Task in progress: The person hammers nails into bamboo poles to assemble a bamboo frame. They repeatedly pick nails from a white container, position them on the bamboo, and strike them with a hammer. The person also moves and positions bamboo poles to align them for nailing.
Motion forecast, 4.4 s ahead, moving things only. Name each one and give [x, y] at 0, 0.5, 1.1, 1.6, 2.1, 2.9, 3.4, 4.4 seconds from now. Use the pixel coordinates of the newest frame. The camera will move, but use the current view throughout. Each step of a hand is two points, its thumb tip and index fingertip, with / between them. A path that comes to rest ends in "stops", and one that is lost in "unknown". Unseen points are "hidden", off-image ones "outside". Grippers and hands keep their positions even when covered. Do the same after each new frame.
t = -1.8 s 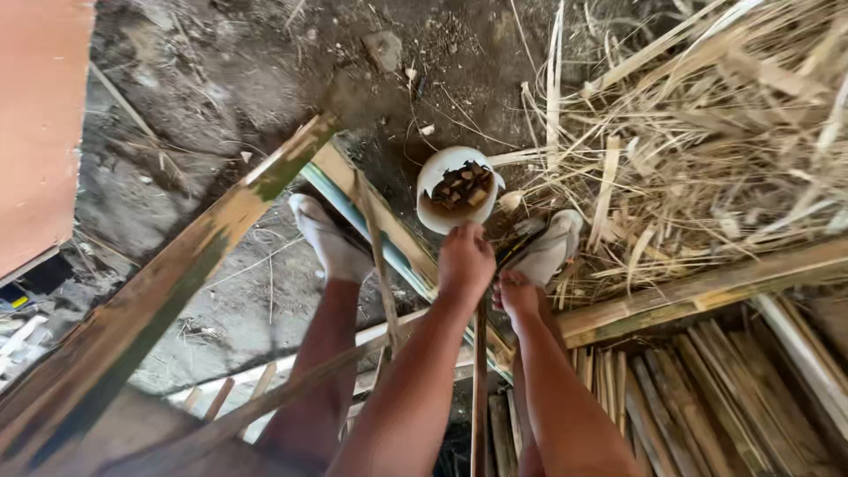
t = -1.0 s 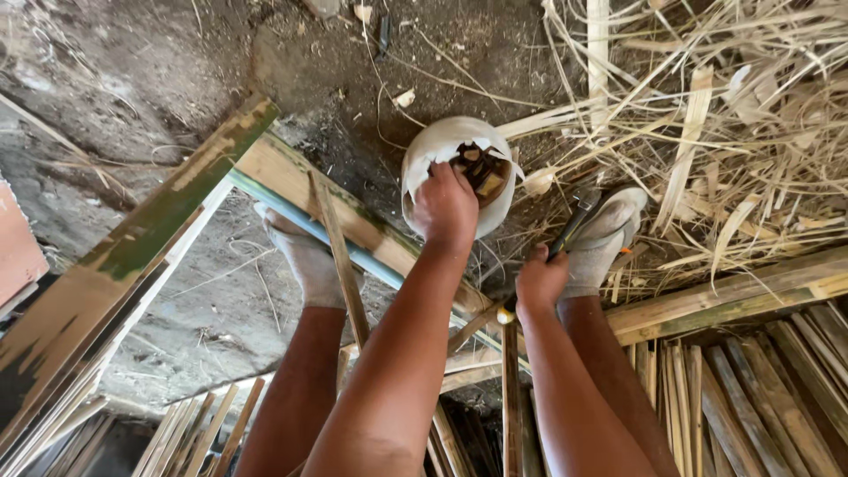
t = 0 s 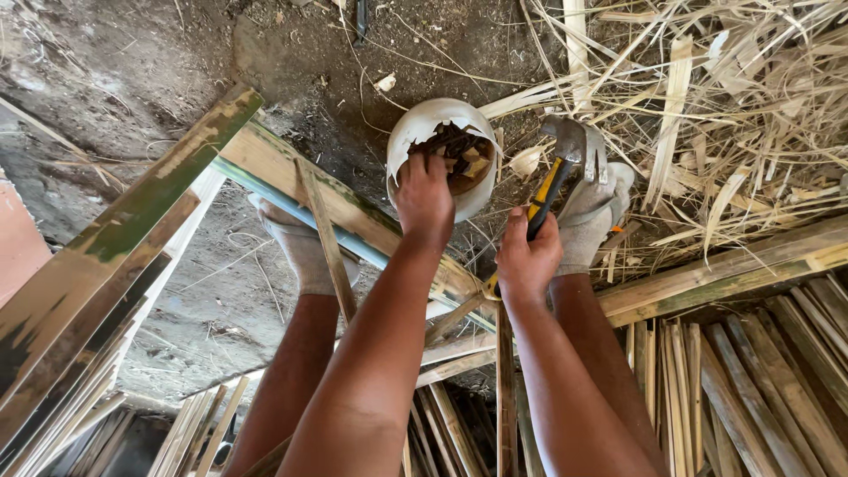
claw hammer with yellow and black handle: [546, 193] [546, 188] [532, 187] [537, 186] [529, 207] [460, 261] outside hidden
handful of rusty nails: hidden hidden hidden hidden [450, 190] [448, 218] [446, 300] hidden
left hand: [438, 178]/[435, 164] [457, 158]/[457, 147] [434, 138]/[431, 143] [434, 151]/[435, 146] [446, 185]/[461, 181] [444, 202]/[462, 202] [445, 272]/[463, 299] unknown
right hand: [518, 209]/[517, 221] [519, 204]/[520, 218] [509, 206]/[511, 217] [513, 208]/[515, 220] [510, 221]/[519, 185] [473, 222]/[477, 198] [451, 336]/[450, 314] outside

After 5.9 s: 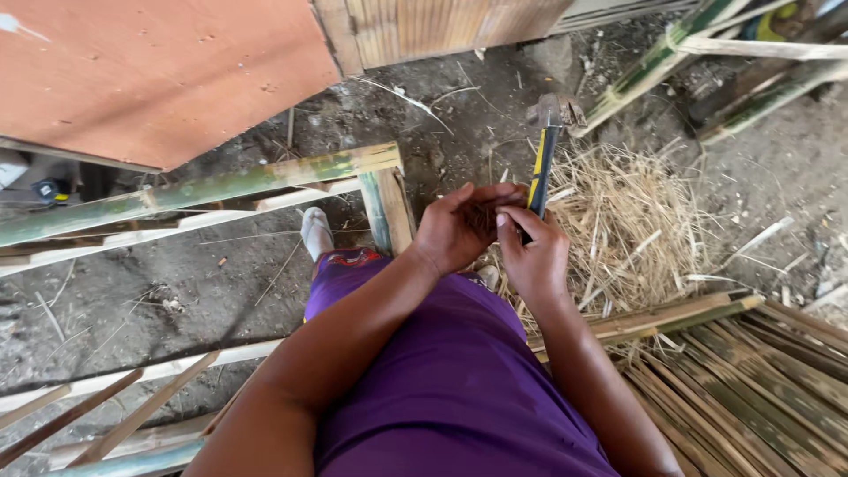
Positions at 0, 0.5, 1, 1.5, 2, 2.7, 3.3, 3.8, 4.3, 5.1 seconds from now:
claw hammer with yellow and black handle: [541, 172] [534, 161] [473, 200] [439, 220] [412, 177] [413, 181] [404, 182] [425, 180] [427, 216] [419, 172]
left hand: [469, 184]/[506, 190] [465, 180]/[496, 189] [446, 238]/[445, 215] [401, 212]/[404, 209] [361, 144]/[360, 136] [363, 143]/[363, 137] [366, 150]/[367, 145] [358, 151]/[366, 142] [361, 152]/[369, 151] [332, 142]/[332, 136]
right hand: [502, 219]/[505, 208] [491, 214]/[495, 206] [462, 214]/[452, 217] [432, 239]/[420, 231] [413, 202]/[422, 183] [413, 201]/[419, 196] [405, 201]/[416, 211] [426, 206]/[429, 217] [446, 223]/[440, 206] [426, 193]/[421, 205]

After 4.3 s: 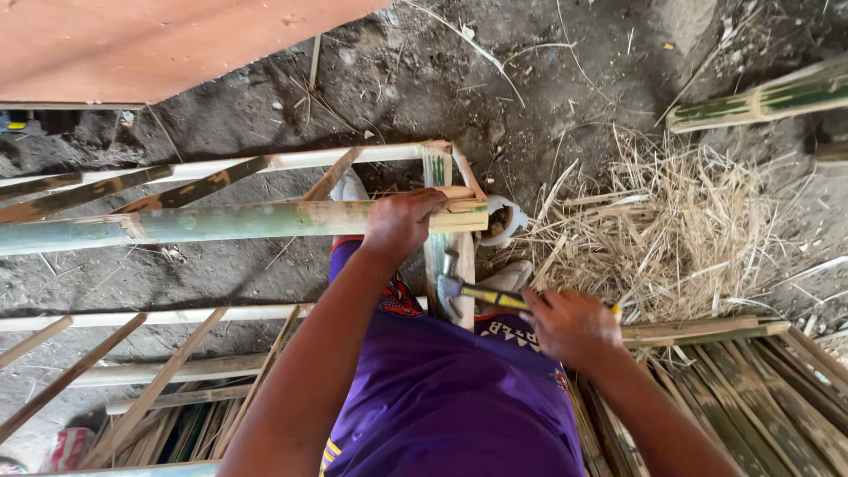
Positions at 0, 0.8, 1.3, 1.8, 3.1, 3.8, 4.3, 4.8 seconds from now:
claw hammer with yellow and black handle: [506, 299] [523, 284] [489, 268] [501, 271] [576, 333] [501, 245] [526, 297] [491, 301]
handful of rusty nails: hidden hidden hidden hidden hidden hidden [402, 242] [450, 302]
left hand: [434, 204]/[445, 201] [398, 197]/[400, 186] [416, 168]/[406, 182] [405, 155]/[401, 167] [401, 159]/[399, 167] [403, 156]/[397, 166] [380, 195]/[406, 221] [442, 275]/[469, 271]
right hand: [531, 320]/[525, 289] [532, 329]/[516, 327] [495, 312]/[491, 314] [500, 342]/[522, 338] [522, 347]/[519, 333] [502, 278]/[498, 281] [498, 318]/[500, 319] [461, 318]/[465, 312]

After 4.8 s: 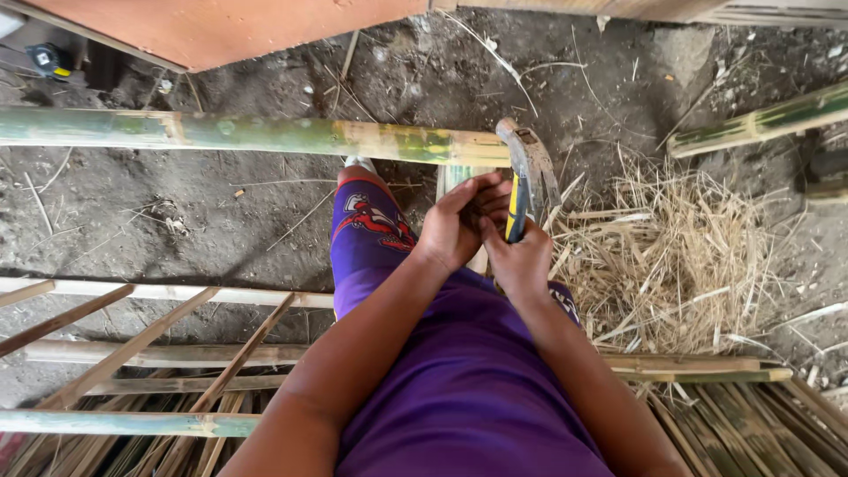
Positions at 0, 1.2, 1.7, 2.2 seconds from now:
left hand: [469, 183]/[495, 181] [469, 164]/[473, 153] [472, 159]/[473, 149] [466, 153]/[465, 142]
right hand: [485, 222]/[489, 221] [517, 221]/[501, 232] [504, 235]/[500, 241] [530, 230]/[515, 241]

